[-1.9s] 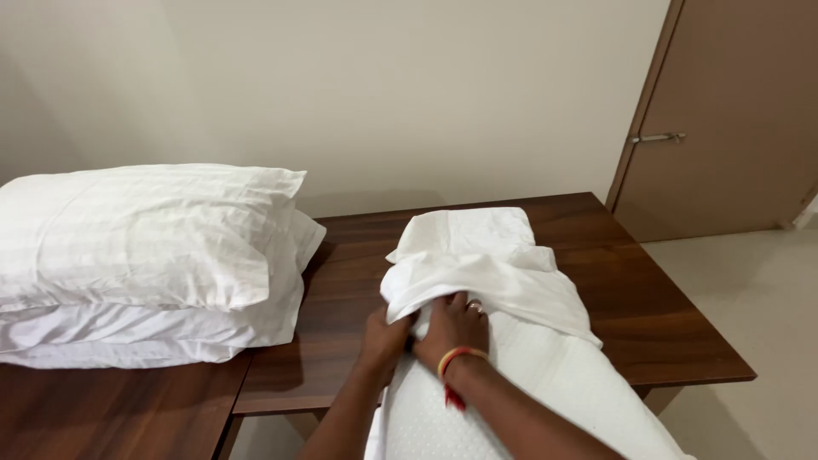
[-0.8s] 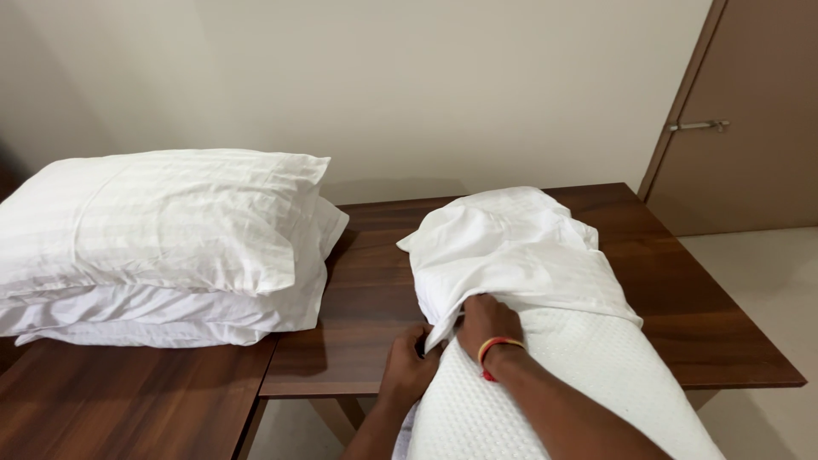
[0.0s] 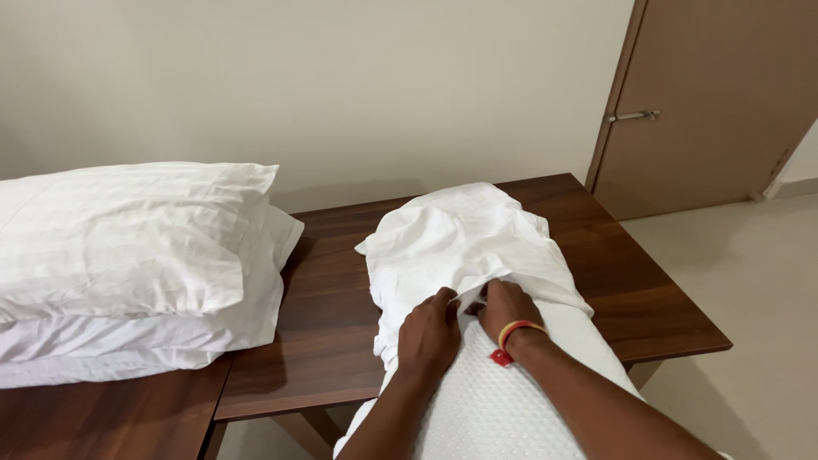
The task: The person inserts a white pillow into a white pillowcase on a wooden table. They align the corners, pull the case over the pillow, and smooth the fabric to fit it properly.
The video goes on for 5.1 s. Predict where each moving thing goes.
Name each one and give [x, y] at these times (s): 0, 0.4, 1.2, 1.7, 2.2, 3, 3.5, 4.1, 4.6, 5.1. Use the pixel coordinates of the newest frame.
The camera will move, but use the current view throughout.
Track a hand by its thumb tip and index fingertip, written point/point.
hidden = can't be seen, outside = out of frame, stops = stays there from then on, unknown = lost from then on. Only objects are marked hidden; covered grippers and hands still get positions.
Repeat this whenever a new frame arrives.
white textured pillow: [505, 390] [503, 388] [511, 375] [506, 377] [489, 377] [488, 374] [499, 375] [496, 377] [498, 378] [503, 361]
left hand: [455, 306]/[453, 300] [465, 330]/[465, 321] [504, 302]/[491, 268] [498, 303]/[501, 290] [573, 310]/[568, 277] [536, 294]/[536, 279] [548, 306]/[534, 270] [532, 296]/[523, 278] [568, 325]/[536, 294] [529, 268]/[528, 257]
right hand: [476, 307]/[490, 297] [493, 296]/[494, 297] [545, 297]/[556, 293] [544, 278]/[558, 280] [576, 301]/[567, 299] [557, 313]/[556, 310] [566, 296]/[563, 294] [553, 309]/[572, 319] [557, 291]/[556, 264] [565, 284]/[562, 262]

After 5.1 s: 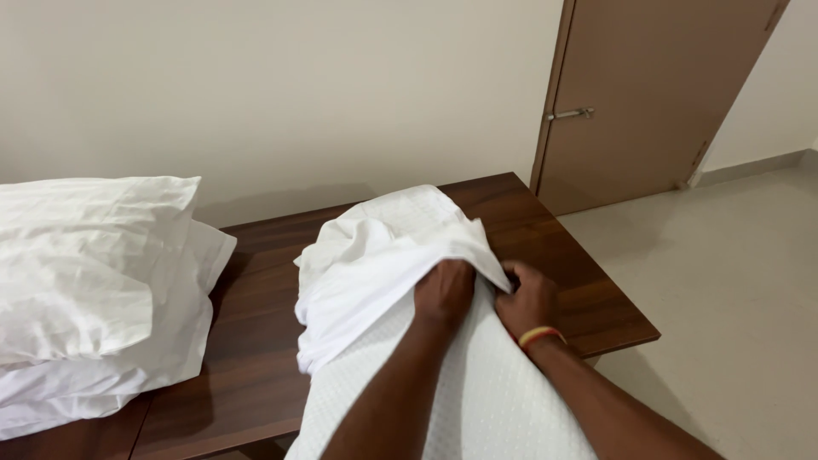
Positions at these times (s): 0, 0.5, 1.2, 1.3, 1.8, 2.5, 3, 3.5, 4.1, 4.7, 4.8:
white pillowcase: [392, 258] [400, 258] [400, 268] [401, 268] [405, 273] [406, 271] [405, 214] [410, 270] stops
white textured pillow: [445, 377] [450, 387] [439, 411] [438, 413] [447, 413] [449, 400] [443, 370] [453, 400] [461, 415] [456, 411] [454, 411]
left hand: [469, 275]/[468, 264] [439, 306]/[430, 290] [337, 357]/[319, 337] [339, 360]/[325, 332] [348, 377]/[340, 348] [317, 348]/[307, 352] [336, 275]/[330, 260] [330, 362]/[315, 339] [322, 367]/[322, 344] [334, 384]/[324, 380] [339, 378]/[321, 367]
right hand: [505, 291]/[502, 267] [482, 295]/[496, 272] [361, 386]/[361, 339] [361, 388]/[358, 338] [353, 387]/[343, 354] [345, 362]/[376, 313] [380, 272]/[386, 253] [366, 360]/[370, 346] [341, 380]/[348, 360] [349, 376]/[359, 354] [347, 376]/[354, 357]

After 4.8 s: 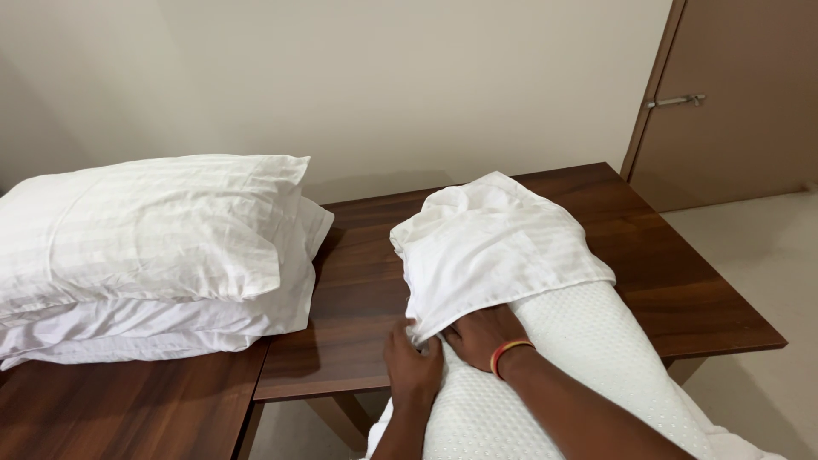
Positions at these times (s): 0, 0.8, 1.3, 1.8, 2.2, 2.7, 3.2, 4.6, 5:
white textured pillow: [543, 373] [552, 376] [527, 372] [532, 368] [527, 371] [528, 357] [528, 350] [518, 352] [516, 352]
left hand: [434, 337]/[416, 328] [436, 346]/[432, 340] [485, 311]/[473, 301] [490, 317]/[487, 308] [580, 318]/[570, 301] [573, 292]/[556, 260] [563, 272]/[556, 274] [591, 288]/[576, 277] [588, 265]/[568, 260]
right hand: [446, 333]/[449, 319] [467, 324]/[471, 308] [509, 300]/[520, 303] [520, 285]/[529, 285] [570, 274]/[585, 272] [575, 280]/[583, 292] [594, 271]/[600, 274] [584, 294]/[587, 292] [581, 293]/[583, 295]

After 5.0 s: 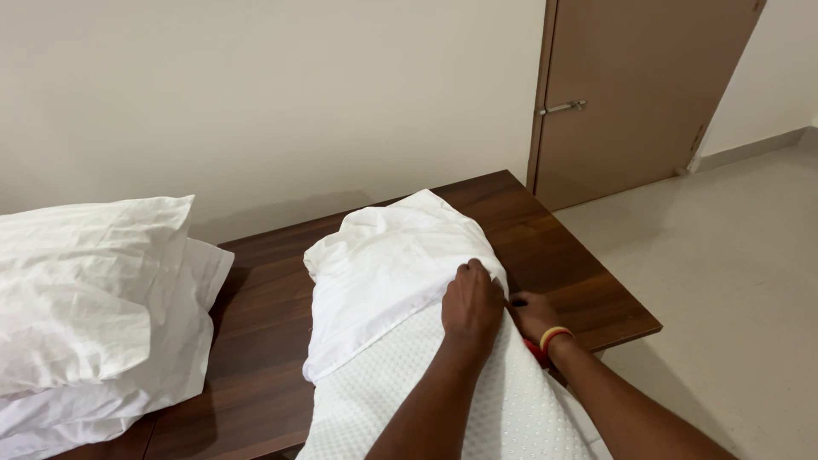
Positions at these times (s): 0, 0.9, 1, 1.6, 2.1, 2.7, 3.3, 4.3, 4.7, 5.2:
white textured pillow: [435, 386] [441, 390] [443, 387] [433, 387] [440, 392] [440, 392] [436, 387] [432, 396] [438, 403] [438, 409]
left hand: [497, 284]/[479, 280] [499, 288]/[485, 286] [516, 298]/[486, 289] [470, 305]/[461, 297] [480, 319]/[473, 311] [473, 298]/[461, 288] [478, 311]/[459, 299] [405, 321]/[361, 318] [388, 327]/[399, 343] [403, 356]/[388, 354]
right hand: [504, 304]/[507, 306] [506, 307]/[504, 301] [512, 280]/[517, 268] [497, 310]/[501, 304] [501, 329]/[505, 321] [507, 324]/[511, 315] [488, 312]/[489, 299] [416, 327]/[451, 315] [447, 300]/[453, 298] [412, 332]/[412, 323]

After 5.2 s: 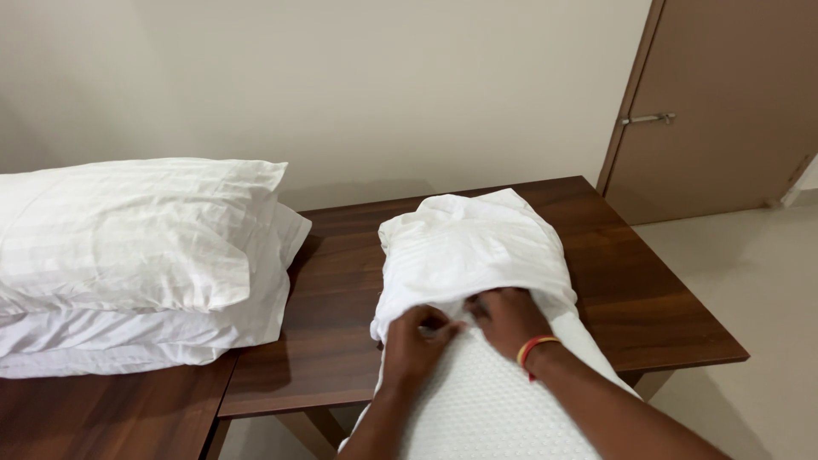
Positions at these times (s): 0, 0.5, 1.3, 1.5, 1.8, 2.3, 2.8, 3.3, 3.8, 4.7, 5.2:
white textured pillow: [492, 386] [504, 376] [508, 380] [503, 384] [506, 386] [508, 376] [507, 385] [514, 376] [509, 374] stops
left hand: [466, 331]/[449, 329] [398, 325]/[387, 328] [389, 341]/[389, 342] [395, 338]/[394, 335] [394, 333]/[404, 332] [414, 358]/[411, 347] [395, 313]/[393, 306] [402, 328]/[405, 316] [440, 311]/[420, 289] [443, 314]/[441, 313] [438, 310]/[433, 312]
right hand: [473, 312]/[472, 305] [426, 322]/[445, 314] [445, 303]/[446, 305] [396, 331]/[421, 301] [393, 330]/[416, 322] [423, 307]/[434, 304] [417, 343]/[428, 328] [425, 311]/[429, 311] [461, 304]/[491, 289] [522, 285]/[528, 283] [570, 301]/[581, 303]

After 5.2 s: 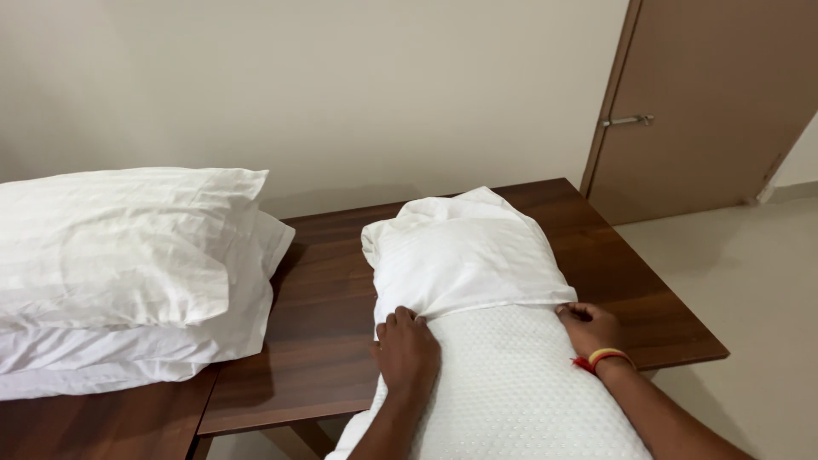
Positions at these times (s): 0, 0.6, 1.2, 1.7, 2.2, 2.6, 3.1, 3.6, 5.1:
white textured pillow: [492, 381] [477, 377] [482, 382] [479, 376] [475, 380] [477, 384] [487, 385] [491, 388] [483, 380]
left hand: [423, 320]/[418, 323] [558, 296]/[560, 288] [573, 301]/[566, 293] [566, 301]/[571, 295] [575, 303]/[565, 299] [573, 303]/[576, 304] [530, 323]/[527, 291] [572, 339]/[542, 308] [580, 321]/[534, 277]
right hand: [558, 308]/[569, 310] [550, 328]/[561, 320] [551, 316]/[557, 317] [546, 327]/[557, 312] [540, 326]/[541, 321] [547, 319]/[549, 311] [572, 316]/[576, 310] [570, 327]/[571, 317] [574, 319]/[557, 332]

